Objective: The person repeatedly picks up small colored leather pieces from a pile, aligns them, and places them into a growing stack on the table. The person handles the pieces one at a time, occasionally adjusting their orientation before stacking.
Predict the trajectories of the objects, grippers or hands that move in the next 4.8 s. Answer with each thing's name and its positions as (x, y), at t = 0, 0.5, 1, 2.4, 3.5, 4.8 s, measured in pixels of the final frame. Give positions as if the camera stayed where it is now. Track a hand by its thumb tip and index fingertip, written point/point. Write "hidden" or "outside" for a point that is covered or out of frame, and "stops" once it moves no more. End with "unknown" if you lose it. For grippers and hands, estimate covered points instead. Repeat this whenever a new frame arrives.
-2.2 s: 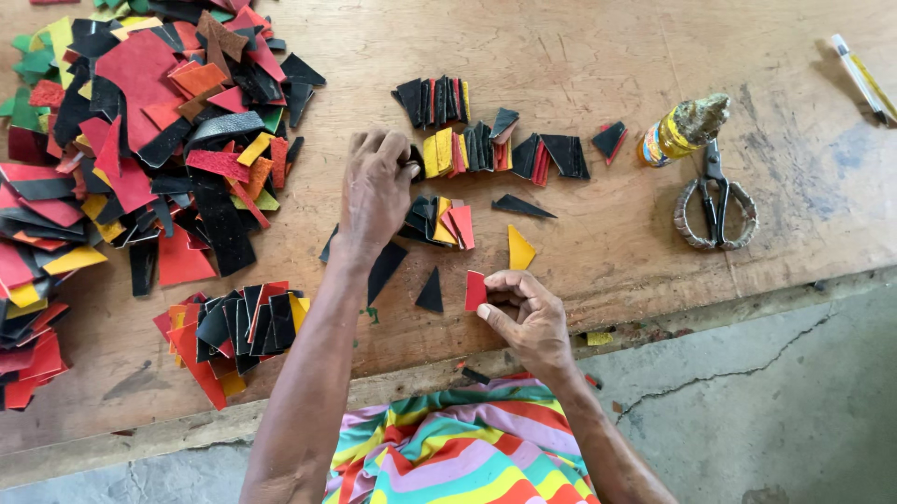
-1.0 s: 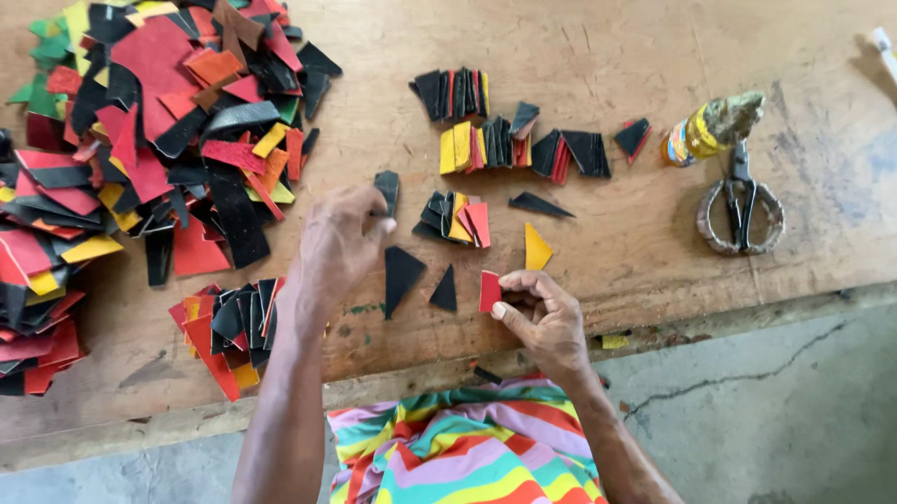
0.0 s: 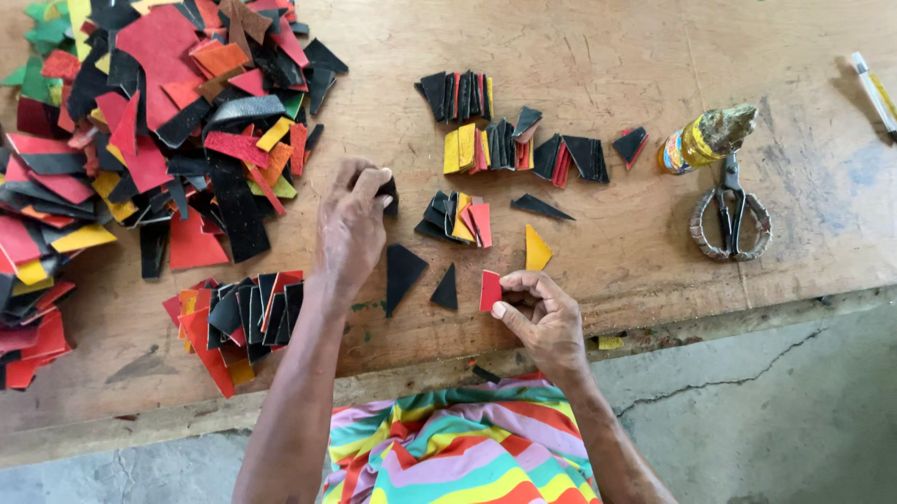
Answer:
red rectangular leather piece: (491, 290) (491, 291) (491, 291) (533, 293) (526, 296) (484, 295)
black rectangular leather piece: (388, 196) (397, 194) (393, 197) (393, 197) (372, 203) (458, 296)
black trapezoid leather piece: hidden hidden (373, 203) (499, 312) (492, 321) (492, 321)
left hand: (378, 196)/(388, 176) (382, 202)/(383, 186) (376, 212)/(384, 198) (480, 303)/(487, 277) (381, 200)/(370, 178) (462, 301)/(464, 273)
right hand: (496, 309)/(504, 285) (496, 309)/(505, 284) (500, 308)/(506, 285) (541, 307)/(552, 279) (536, 308)/(544, 283) (494, 309)/(502, 276)

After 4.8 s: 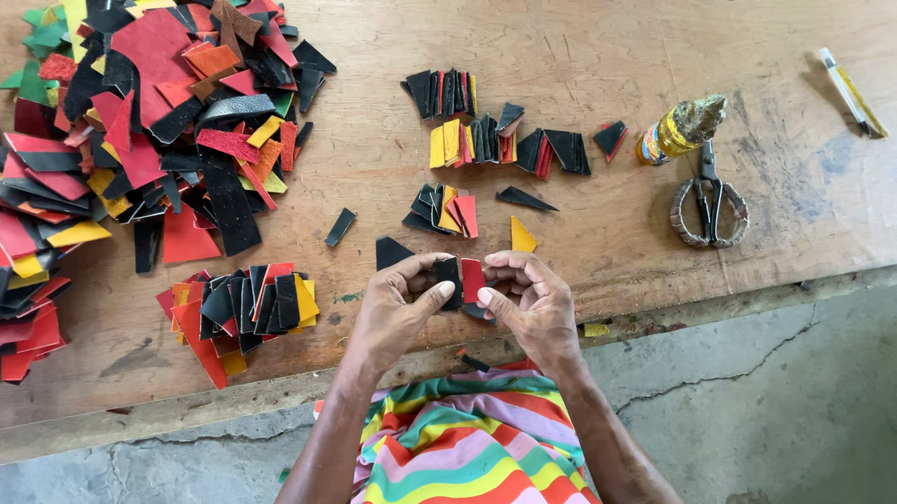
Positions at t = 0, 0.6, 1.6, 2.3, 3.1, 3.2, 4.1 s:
red rectangular leather piece: (472, 280) (486, 278) (499, 285) (494, 275) (471, 286) (469, 285) (455, 335)
black rectangular leather piece: (447, 281) (423, 268) (458, 279) (443, 283) (446, 283) (446, 282) (430, 330)
left hand: (450, 286)/(453, 260) (444, 277)/(436, 256) (458, 283)/(459, 259) (451, 291)/(452, 274) (448, 288)/(449, 258) (446, 286)/(448, 259) (443, 345)/(440, 318)
right hand: (482, 293)/(489, 261) (494, 294)/(495, 279) (503, 289)/(508, 254) (504, 287)/(512, 269) (484, 293)/(488, 279) (482, 292)/(487, 278) (481, 333)/(470, 330)

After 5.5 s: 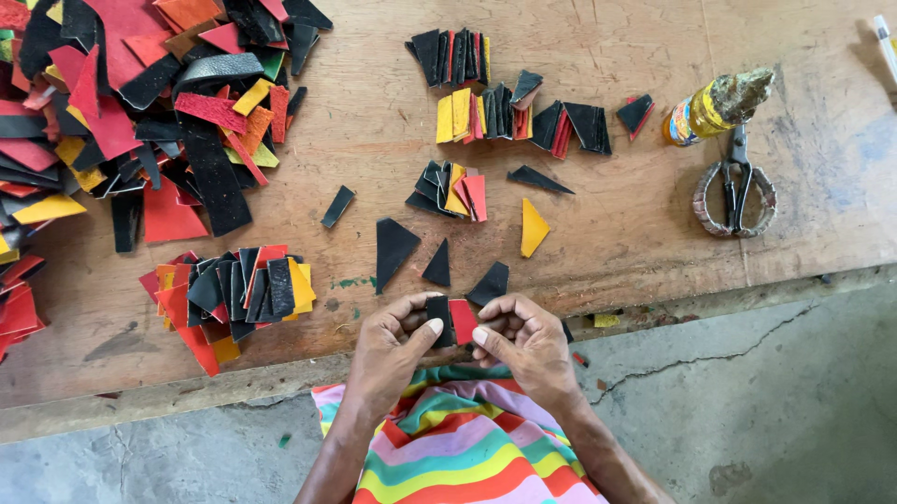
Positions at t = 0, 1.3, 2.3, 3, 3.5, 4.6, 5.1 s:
red rectangular leather piece: (464, 321) (462, 267) (475, 289) (459, 289) (457, 290) (459, 281) (458, 279)
black rectangular leather piece: (440, 321) (423, 303) (433, 301) (432, 294) (431, 291) (435, 280) (435, 278)
left hand: (437, 323)/(445, 302) (420, 312)/(409, 286) (432, 310)/(431, 294) (434, 305)/(432, 277) (435, 304)/(430, 275) (442, 305)/(434, 275) (444, 302)/(437, 273)
right hand: (479, 332)/(483, 317) (472, 262)/(461, 246) (483, 298)/(490, 287) (470, 300)/(476, 287) (467, 301)/(474, 289) (457, 302)/(464, 277) (456, 297)/(460, 279)

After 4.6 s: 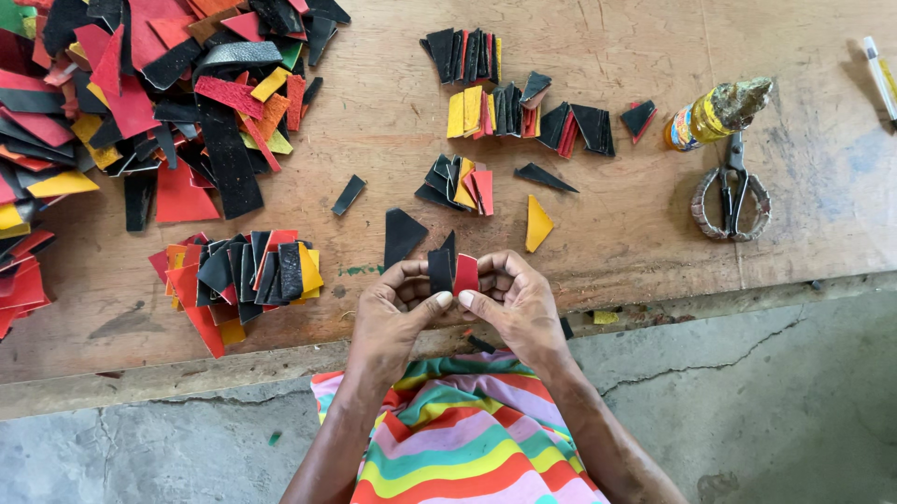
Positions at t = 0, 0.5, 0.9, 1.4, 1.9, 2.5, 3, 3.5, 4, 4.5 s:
left hand: (448, 298)/(441, 269) (450, 294)/(444, 267) (452, 294)/(454, 268) (450, 285)/(453, 260) (453, 287)/(451, 261) (453, 287)/(453, 264) (454, 289)/(451, 258) (454, 284)/(451, 261) (452, 280)/(449, 255) (450, 276)/(447, 256)
right hand: (463, 295)/(470, 271) (462, 291)/(466, 273) (467, 293)/(466, 278) (471, 286)/(471, 271) (467, 284)/(467, 273) (471, 279)/(467, 266) (469, 281)/(467, 268) (474, 275)/(473, 265) stops

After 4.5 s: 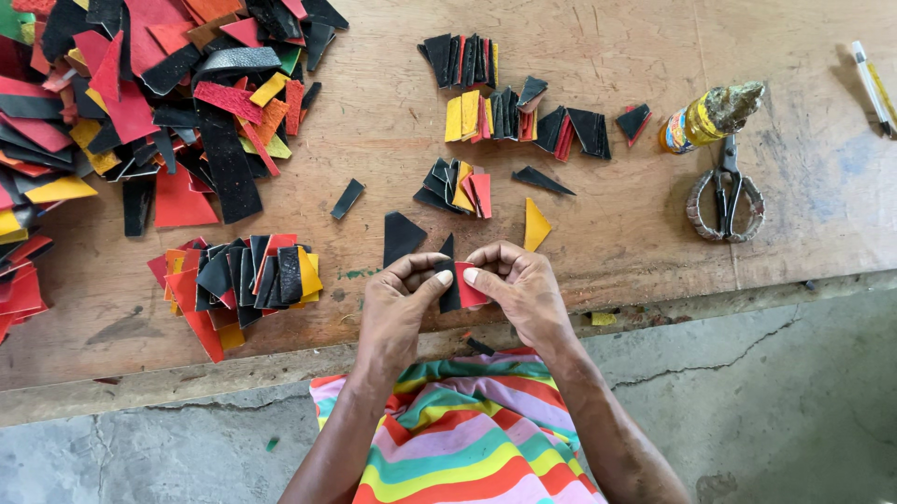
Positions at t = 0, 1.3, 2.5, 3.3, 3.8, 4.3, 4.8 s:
red rectangular leather piece: (471, 286) (473, 293) (450, 276) (317, 270) stops
black rectangular leather piece: (447, 286) (456, 300) (424, 276) (347, 275) (296, 274) stops
orange-red tapered leather piece: (481, 195) (481, 195) (481, 195) (481, 195) (479, 193) (560, 233) (514, 256)
left hand: (449, 277)/(445, 257) (455, 281)/(451, 265) (437, 278)/(437, 263) (380, 269)/(367, 240) (452, 209)/(461, 139) (460, 198)/(482, 174) (433, 236)/(434, 214)
right hand: (469, 274)/(468, 264) (466, 271)/(464, 272) (473, 276)/(466, 258) (554, 251)/(555, 235) (498, 210)/(481, 169) (556, 241)/(573, 216) (523, 276)/(526, 247)

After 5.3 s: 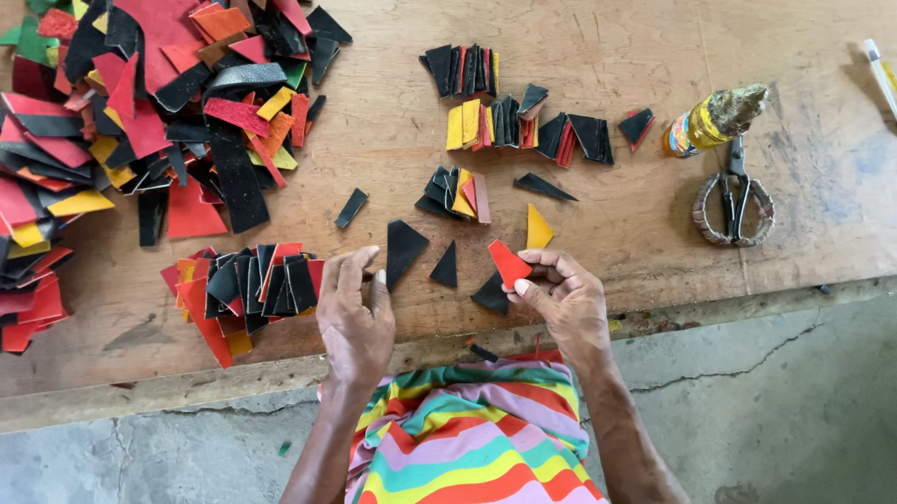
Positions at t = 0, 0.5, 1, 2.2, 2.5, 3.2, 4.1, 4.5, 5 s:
black trapezoid leather piece: (492, 294) (492, 294) (504, 286) (485, 278) (486, 277) (485, 272) (471, 262) stops
orange-red tapered leather piece: (510, 265) (561, 249) (564, 250) (520, 273) (516, 272) (513, 269) (507, 256) stops
left hand: (380, 274)/(373, 249) (429, 284)/(427, 262) (503, 303)/(498, 277) (481, 281)/(484, 261) (481, 278)/(483, 258) (482, 274)/(483, 254) (482, 287)/(467, 243) (481, 285)/(465, 236) (481, 281)/(462, 233)
right hand: (518, 284)/(522, 259) (567, 266)/(574, 243) (567, 270)/(576, 248) (522, 268)/(528, 242) (520, 266)/(526, 243) (517, 262)/(523, 242) (508, 279)/(517, 248) stops

